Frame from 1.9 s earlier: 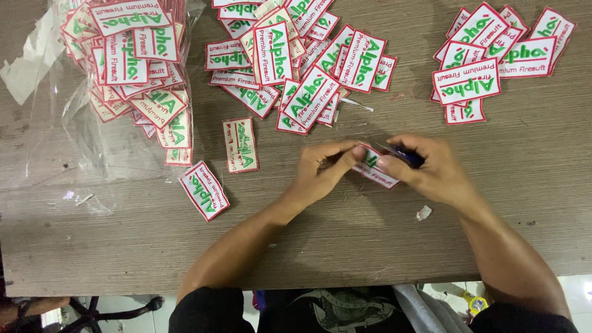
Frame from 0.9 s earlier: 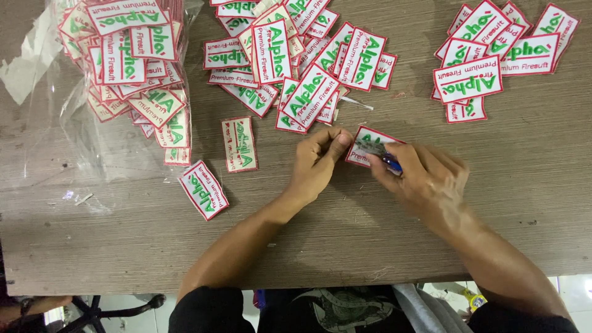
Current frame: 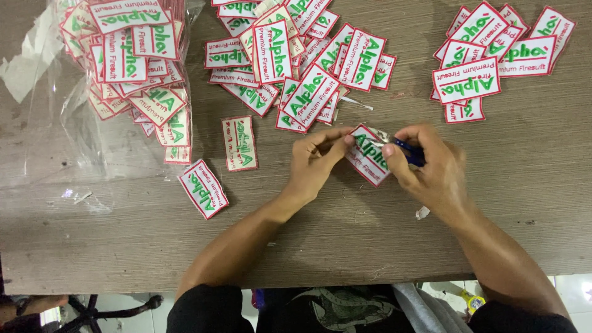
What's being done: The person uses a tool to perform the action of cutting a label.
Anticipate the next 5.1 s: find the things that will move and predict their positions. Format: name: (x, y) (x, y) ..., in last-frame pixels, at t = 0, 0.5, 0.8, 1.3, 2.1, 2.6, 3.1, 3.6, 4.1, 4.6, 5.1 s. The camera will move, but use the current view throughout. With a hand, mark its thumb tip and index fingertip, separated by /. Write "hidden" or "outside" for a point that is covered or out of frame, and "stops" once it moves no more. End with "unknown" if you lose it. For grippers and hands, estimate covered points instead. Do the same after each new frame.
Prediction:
white Alpha embroidered label with red border: (369, 154) (361, 171) (366, 159) (359, 154) (357, 162) (358, 162) (358, 161) stops
blue-handled thread snips: (401, 148) (394, 157) (411, 146) (398, 140) (392, 150) (393, 149) (397, 149) (406, 150) (393, 147) stops
left hand: (356, 138)/(355, 128) (361, 144)/(359, 138) (286, 120)/(337, 138) (351, 142)/(352, 130) (357, 145)/(359, 135) (356, 145)/(358, 135) (357, 144)/(357, 125) (353, 143)/(356, 126) (356, 141)/(354, 121) (355, 141)/(356, 120) (356, 142)/(353, 113)
right hand: (386, 144)/(397, 137) (373, 160)/(380, 157) (384, 145)/(388, 151) (386, 140)/(401, 128) (381, 146)/(394, 136) (382, 147)/(394, 136) (385, 147)/(397, 139) (391, 147)/(401, 142) (379, 145)/(396, 133) stops

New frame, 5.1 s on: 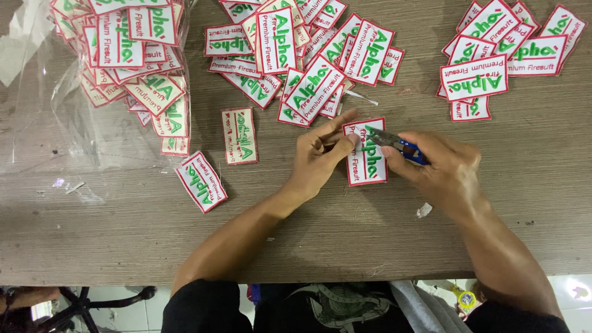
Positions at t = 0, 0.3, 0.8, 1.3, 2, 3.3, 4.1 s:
white Alpha embroidered label with red border: (365, 153) (366, 155) (372, 156) (372, 153) (371, 162) (367, 166) (357, 163)
blue-handled thread snips: (400, 145) (397, 145) (410, 140) (392, 142) (397, 147) (417, 135) (399, 150)
left hand: (362, 137)/(360, 107) (360, 139)/(358, 109) (367, 143)/(364, 127) (362, 134)/(365, 131) (360, 139)/(364, 134) (358, 144)/(365, 142) (362, 143)/(363, 125)
right hand: (384, 143)/(401, 134) (382, 146)/(398, 136) (391, 138)/(396, 138) (381, 144)/(401, 132) (385, 146)/(403, 142) (391, 144)/(409, 128) (386, 147)/(407, 144)

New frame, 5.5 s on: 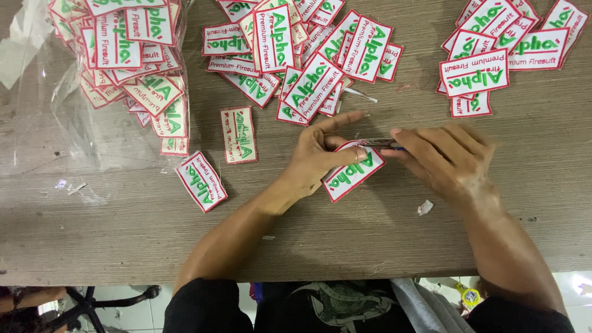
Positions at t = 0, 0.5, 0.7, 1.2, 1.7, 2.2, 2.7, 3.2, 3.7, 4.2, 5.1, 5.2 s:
white Alpha embroidered label with red border: (352, 170) (357, 170) (358, 169) (358, 164) (357, 165) (358, 162) (358, 158) (357, 156) (360, 156) (363, 156) (361, 144) (362, 145)
blue-handled thread snips: (388, 143) (393, 147) (399, 151) (414, 149) (410, 152) (415, 150) (405, 151) (407, 147) (409, 149) (404, 145) (406, 136) (418, 134)
left hand: (365, 155)/(363, 115) (367, 156)/(334, 135) (368, 158)/(334, 136) (357, 142)/(346, 126) (358, 144)/(344, 132) (356, 140)/(339, 131) (359, 138)/(341, 128) (357, 135)/(338, 127) (361, 137)/(349, 115) (362, 139)/(352, 111) (358, 129)/(342, 100) (357, 131)/(341, 99)
right hand: (380, 147)/(397, 134) (384, 154)/(405, 142) (387, 160)/(404, 142) (395, 157)/(412, 140) (392, 160)/(411, 144) (397, 157)/(419, 143) (388, 152)/(412, 145) (388, 150)/(412, 137) (390, 156)/(408, 139) (386, 150)/(409, 135) (395, 142)/(409, 124) (388, 146)/(409, 120)

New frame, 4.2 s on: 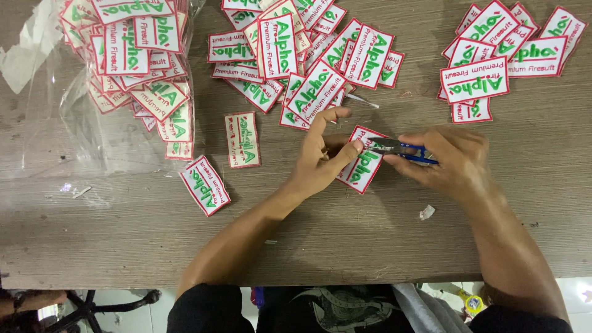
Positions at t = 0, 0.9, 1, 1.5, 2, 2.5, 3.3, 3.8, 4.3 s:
white Alpha embroidered label with red border: (362, 160) (360, 149) (361, 150) (373, 165) (364, 155) (363, 161) (366, 174) (365, 164) (361, 165)
blue-handled thread snips: (402, 150) (404, 141) (415, 140) (422, 131) (402, 145) (399, 149) (383, 157) (406, 149) (402, 157)
left hand: (361, 144)/(351, 116) (357, 134)/(342, 106) (356, 136)/(340, 105) (370, 149)/(359, 106) (358, 139)/(340, 103) (361, 145)/(343, 106) (370, 163)/(357, 106) (362, 148)/(347, 103) (358, 136)/(363, 129)
right hand: (385, 154)/(407, 140) (393, 147)/(407, 129) (386, 151)/(406, 125) (430, 120)/(416, 115) (387, 146)/(405, 140) (385, 148)/(403, 146) (390, 147)/(387, 145) (391, 151)/(409, 138) (382, 154)/(382, 153)

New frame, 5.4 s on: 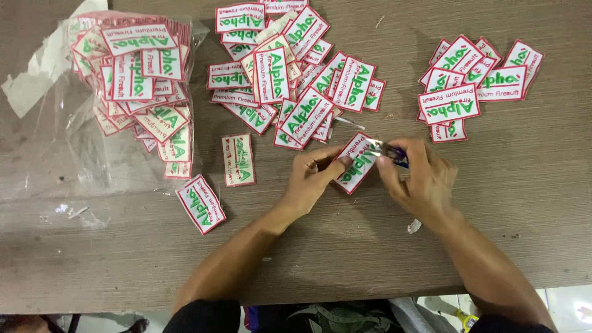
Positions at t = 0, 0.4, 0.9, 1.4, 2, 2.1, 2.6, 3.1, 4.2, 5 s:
white Alpha embroidered label with red border: (356, 163) (352, 163) (353, 168) (351, 167) (352, 169) (352, 168) (352, 175) (351, 175) (355, 155) (365, 160)
blue-handled thread snips: (390, 153) (382, 158) (388, 163) (379, 167) (376, 169) (376, 169) (389, 169) (390, 172) (398, 157) (378, 164)
left hand: (351, 159)/(353, 148) (351, 161)/(352, 151) (348, 164)/(349, 155) (347, 164)/(349, 156) (348, 165)/(349, 156) (349, 165)/(350, 157) (348, 171)/(353, 165) (348, 172)/(353, 169) (315, 144)/(326, 128) (343, 158)/(349, 146)
right hand: (383, 156)/(394, 147) (367, 160)/(382, 148) (373, 164)/(385, 154) (367, 166)/(381, 157) (364, 168)/(379, 161) (363, 169)/(379, 162) (372, 171)/(394, 161) (374, 177)/(393, 163) (375, 157)/(377, 179) (369, 166)/(384, 158)

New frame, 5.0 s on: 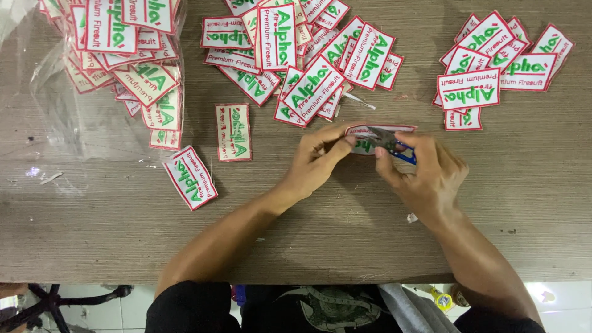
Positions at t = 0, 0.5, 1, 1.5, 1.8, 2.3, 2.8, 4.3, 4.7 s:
white Alpha embroidered label with red border: (380, 140) (380, 148) (382, 148) (382, 147) (385, 150) (360, 149) (367, 142) stops
left hand: (356, 136)/(365, 123) (355, 138)/(362, 132) (354, 137)/(361, 131) (351, 136)/(360, 128) (356, 138)/(363, 133) (320, 104)/(333, 102) (354, 134)/(354, 123) (357, 132)/(357, 127) (359, 133)/(359, 126)
right hand: (384, 146)/(400, 139) (377, 146)/(394, 141) (370, 151)/(388, 142) (373, 150)/(391, 141) (375, 148)/(391, 145) (380, 145)/(384, 150) (386, 145)/(404, 137) (377, 144)/(397, 141) (374, 143)/(394, 141)

